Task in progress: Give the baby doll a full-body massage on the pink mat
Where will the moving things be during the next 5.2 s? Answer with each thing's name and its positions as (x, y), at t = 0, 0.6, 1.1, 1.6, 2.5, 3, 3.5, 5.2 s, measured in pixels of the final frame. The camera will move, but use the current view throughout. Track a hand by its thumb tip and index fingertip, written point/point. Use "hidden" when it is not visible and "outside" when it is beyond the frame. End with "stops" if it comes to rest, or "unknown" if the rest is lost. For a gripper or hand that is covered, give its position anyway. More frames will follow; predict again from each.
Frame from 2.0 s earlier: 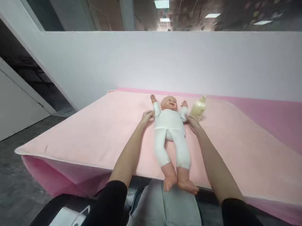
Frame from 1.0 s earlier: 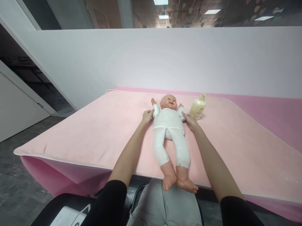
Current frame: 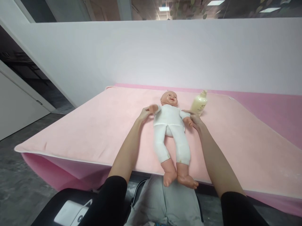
right hand: (185, 116)/(185, 113) (182, 109)/(182, 113) (184, 119)/(184, 115) (185, 114)/(184, 112) (186, 118)/(186, 116) (183, 110)/(183, 113) (185, 117)/(185, 114) (180, 112)/(181, 113)

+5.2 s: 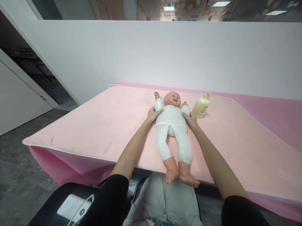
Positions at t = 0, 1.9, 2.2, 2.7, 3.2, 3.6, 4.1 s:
right hand: (182, 113)/(183, 114) (192, 113)/(197, 110) (184, 119)/(181, 111) (188, 114)/(192, 110) (197, 114)/(203, 113) (186, 116)/(188, 110) (189, 115)/(194, 110)

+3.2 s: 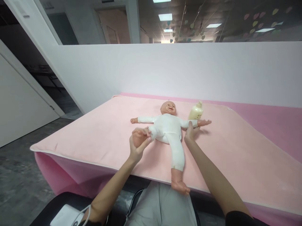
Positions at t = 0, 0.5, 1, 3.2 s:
left hand: (151, 138)/(146, 135) (173, 129)/(168, 126) (159, 138)/(153, 135) (163, 160)/(158, 157)
right hand: (191, 121)/(198, 120) (181, 124)/(183, 118) (184, 123)/(188, 118) (191, 123)/(192, 122)

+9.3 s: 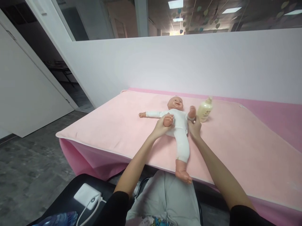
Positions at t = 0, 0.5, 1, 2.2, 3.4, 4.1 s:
left hand: (174, 126)/(173, 117) (172, 134)/(170, 126) (167, 144)/(165, 137) (173, 126)/(171, 120) (171, 152)/(172, 149) (169, 154)/(169, 151)
right hand: (189, 119)/(191, 115) (190, 119)/(192, 115) (196, 119)/(198, 118) (188, 123)/(186, 117) (198, 120)/(199, 119) (194, 119)/(195, 117)

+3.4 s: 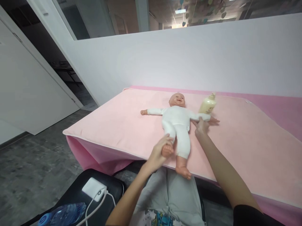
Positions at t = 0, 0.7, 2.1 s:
left hand: (173, 149)/(173, 147) (170, 151)/(170, 148) (174, 135)/(174, 128)
right hand: (200, 117)/(201, 116) (196, 116)/(197, 114) (195, 115)/(195, 113)

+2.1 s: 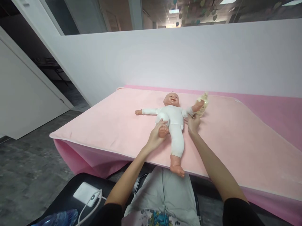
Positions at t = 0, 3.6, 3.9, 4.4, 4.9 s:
right hand: (189, 114)/(189, 112) (176, 123)/(176, 122) (178, 158)/(175, 156) (170, 113)/(170, 113) (185, 145)/(184, 143)

